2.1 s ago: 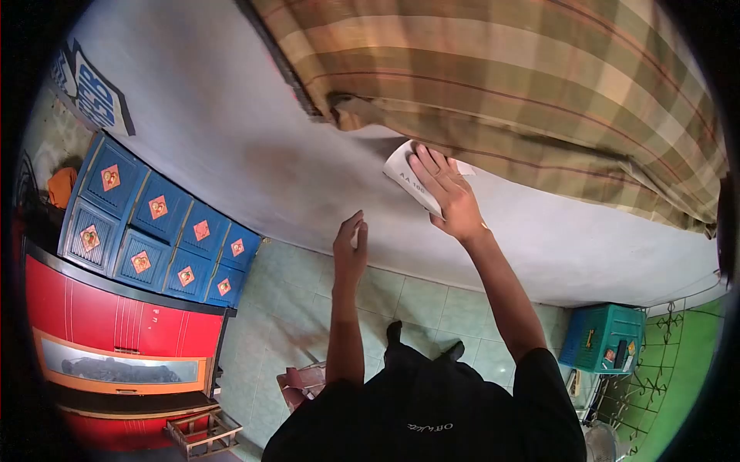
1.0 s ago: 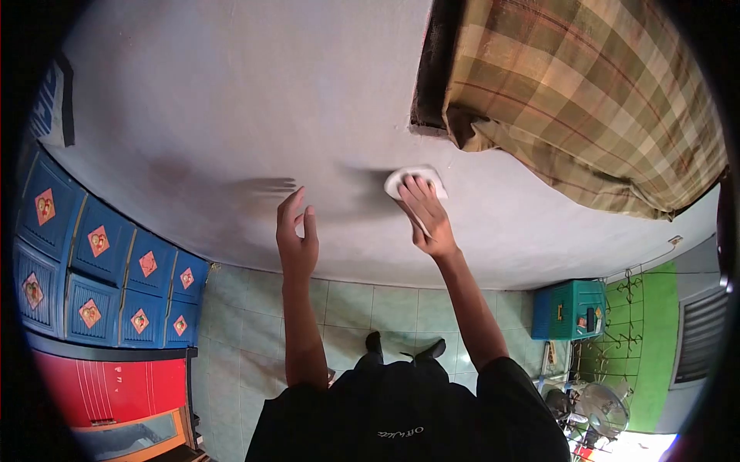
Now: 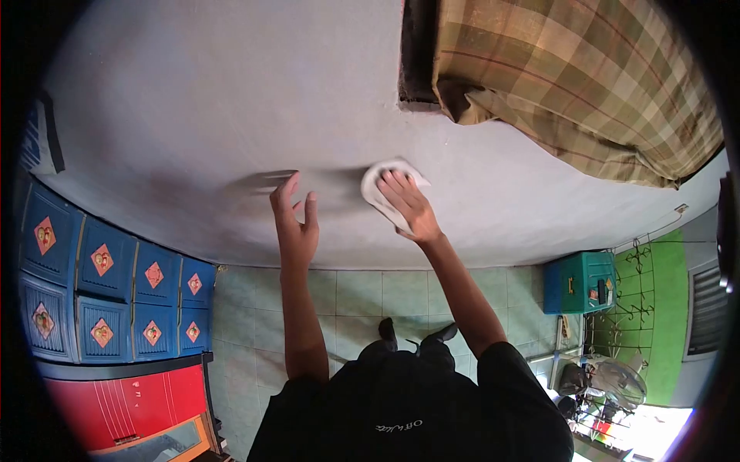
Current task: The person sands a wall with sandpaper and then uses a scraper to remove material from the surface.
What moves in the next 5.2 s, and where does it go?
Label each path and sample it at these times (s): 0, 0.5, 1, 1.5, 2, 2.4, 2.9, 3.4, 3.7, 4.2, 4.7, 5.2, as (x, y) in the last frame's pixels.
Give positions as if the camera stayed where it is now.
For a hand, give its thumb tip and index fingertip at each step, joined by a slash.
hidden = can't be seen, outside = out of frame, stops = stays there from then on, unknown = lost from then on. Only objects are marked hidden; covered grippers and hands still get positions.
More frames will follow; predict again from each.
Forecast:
folded sheet of sandpaper: (391, 188) (381, 183) (354, 186) (354, 258) (309, 197) (362, 206) (352, 213) (344, 207) (296, 168) (289, 168) (264, 134) (246, 39)
left hand: (314, 192)/(298, 173) (316, 195)/(298, 176) (323, 212)/(302, 188) (370, 271)/(368, 260) (339, 190)/(312, 170) (388, 205)/(367, 193) (375, 211)/(353, 201) (368, 209)/(348, 196) (333, 164)/(304, 150) (329, 167)/(300, 154) (316, 130)/(283, 108) (317, 49)/(285, 27)
right hand: (385, 216)/(383, 178) (382, 211)/(375, 171) (359, 215)/(340, 181) (366, 264)/(361, 245) (515, 209)/(540, 208) (509, 184)/(538, 179) (484, 194)/(489, 187) unknown

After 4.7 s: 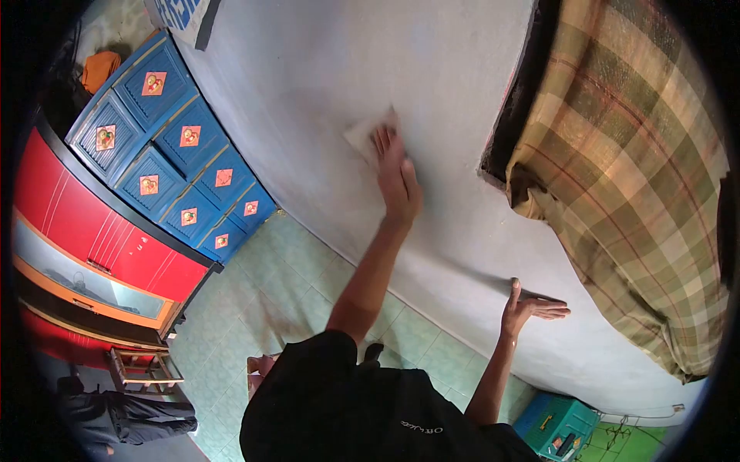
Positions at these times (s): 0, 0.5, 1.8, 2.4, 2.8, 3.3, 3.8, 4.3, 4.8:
folded sheet of sandpaper: (373, 135) (389, 63) (394, 139) (371, 30) (370, 23) (368, 21) (355, 7) (364, 14) (364, 11)
left hand: (411, 155)/(397, 125) (435, 98)/(421, 69) (417, 160)/(415, 125) (401, 57)/(398, 18) (404, 54)/(400, 17) (405, 50)/(408, 16) (403, 36)/outside (407, 43)/(402, 4) (405, 44)/(404, 6)
right hand: (514, 277)/(565, 303) (516, 279)/(565, 303) (512, 261)/(517, 242) (509, 260)/(512, 239) (508, 264)/(511, 244) (509, 263)/(511, 244) (509, 269)/(512, 249) stops

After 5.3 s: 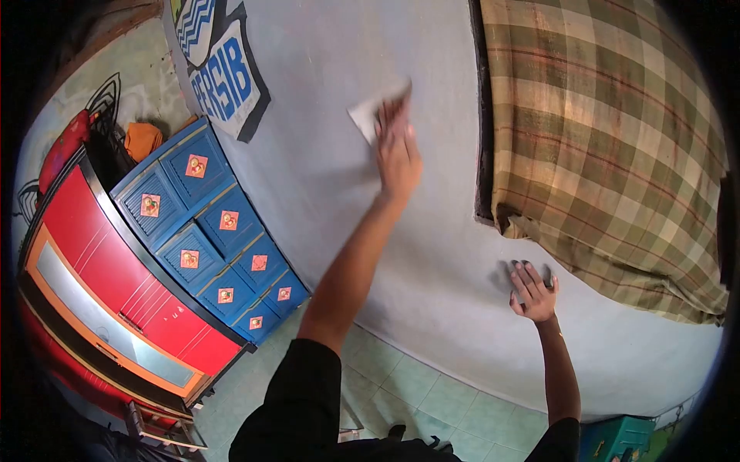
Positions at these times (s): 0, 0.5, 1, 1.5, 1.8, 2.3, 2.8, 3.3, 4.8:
folded sheet of sandpaper: (382, 113) (432, 79) (436, 93) (434, 135) (448, 248) (467, 279) (465, 294) (421, 292) (413, 318)
left hand: (413, 124)/(401, 100) (461, 103)/(459, 75) (466, 114)/(464, 82) (462, 154)/(458, 127) (465, 262)/(463, 241) (480, 294)/(487, 277) (484, 303)/(479, 288) (416, 281)/(425, 279) (407, 306)/(416, 305)

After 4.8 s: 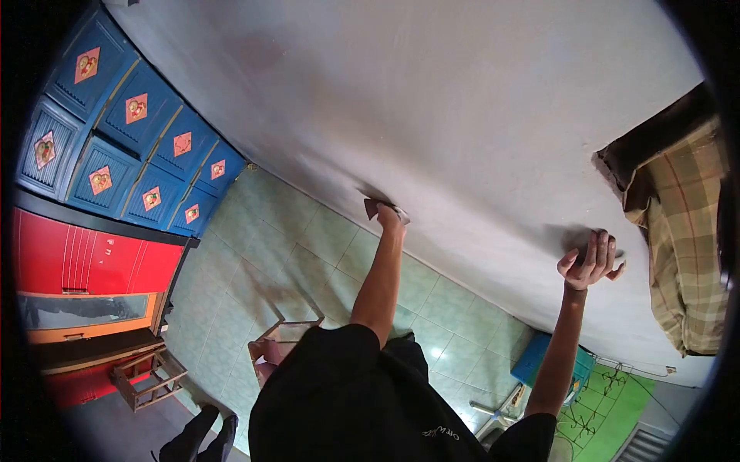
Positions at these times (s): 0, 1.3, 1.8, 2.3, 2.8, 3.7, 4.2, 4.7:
folded sheet of sandpaper: (385, 211) (398, 214) (398, 215) (386, 215) (396, 208) (391, 207) (381, 203) (374, 192)
left hand: (378, 196)/(388, 191) (390, 203)/(400, 198) (393, 203)/(401, 199) (382, 194)/(390, 189) (390, 196)/(398, 194) (387, 194)/(394, 192) (374, 187)/(384, 185) (369, 178)/(371, 183)
right hand: (578, 248)/(595, 230) (578, 248)/(596, 230) (576, 249)/(594, 231) (577, 246)/(595, 230) (577, 246)/(594, 229) (576, 248)/(594, 231) (575, 248)/(592, 230) (568, 250)/(598, 250)

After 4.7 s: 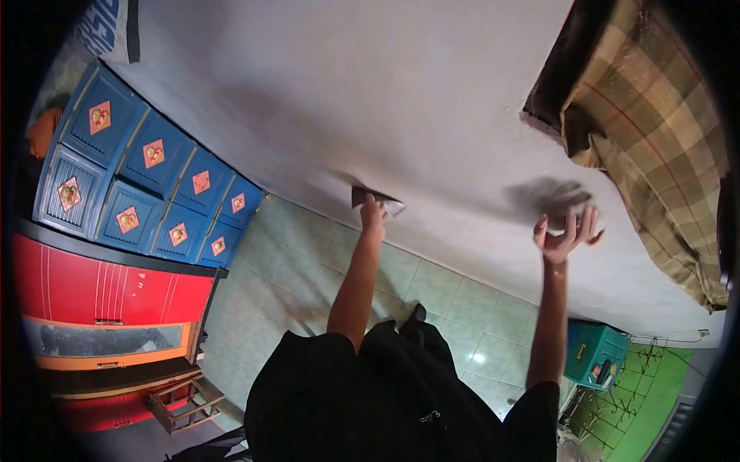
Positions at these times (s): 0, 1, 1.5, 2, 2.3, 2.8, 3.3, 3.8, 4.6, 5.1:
folded sheet of sandpaper: (376, 201) (388, 190) (377, 179) (370, 178) (364, 181) (370, 175) (378, 170) (372, 181) (389, 176) (377, 184)
left hand: (368, 189)/(372, 193) (378, 180)/(390, 180) (366, 170)/(377, 173) (358, 164)/(371, 163) (354, 171)/(366, 168) (357, 166)/(368, 170) (373, 162)/(387, 163) (365, 170)/(384, 170) (385, 169)/(396, 171) (374, 173)/(388, 172)
right hand: (545, 216)/(572, 208) (512, 218)/(535, 237) (535, 232)/(546, 239) (528, 227)/(538, 233) (532, 229)/(538, 233) (527, 230)/(538, 230) (529, 226)/(541, 225) (543, 232)/(541, 225) (537, 226)/(542, 229) (530, 223)/(541, 227)

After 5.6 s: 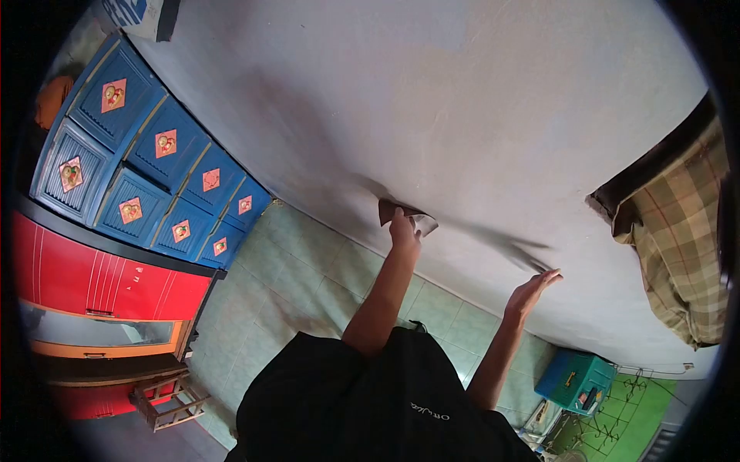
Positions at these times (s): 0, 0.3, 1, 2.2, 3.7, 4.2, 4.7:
folded sheet of sandpaper: (406, 217) (422, 211) (426, 212) (402, 217) (442, 201) (442, 196) (435, 195)
left hand: (401, 202)/(408, 204) (419, 203)/(428, 204) (423, 205)/(433, 205) (393, 204)/(403, 206) (458, 206)/(449, 201) (462, 213)/(453, 189) (464, 206)/(444, 183)

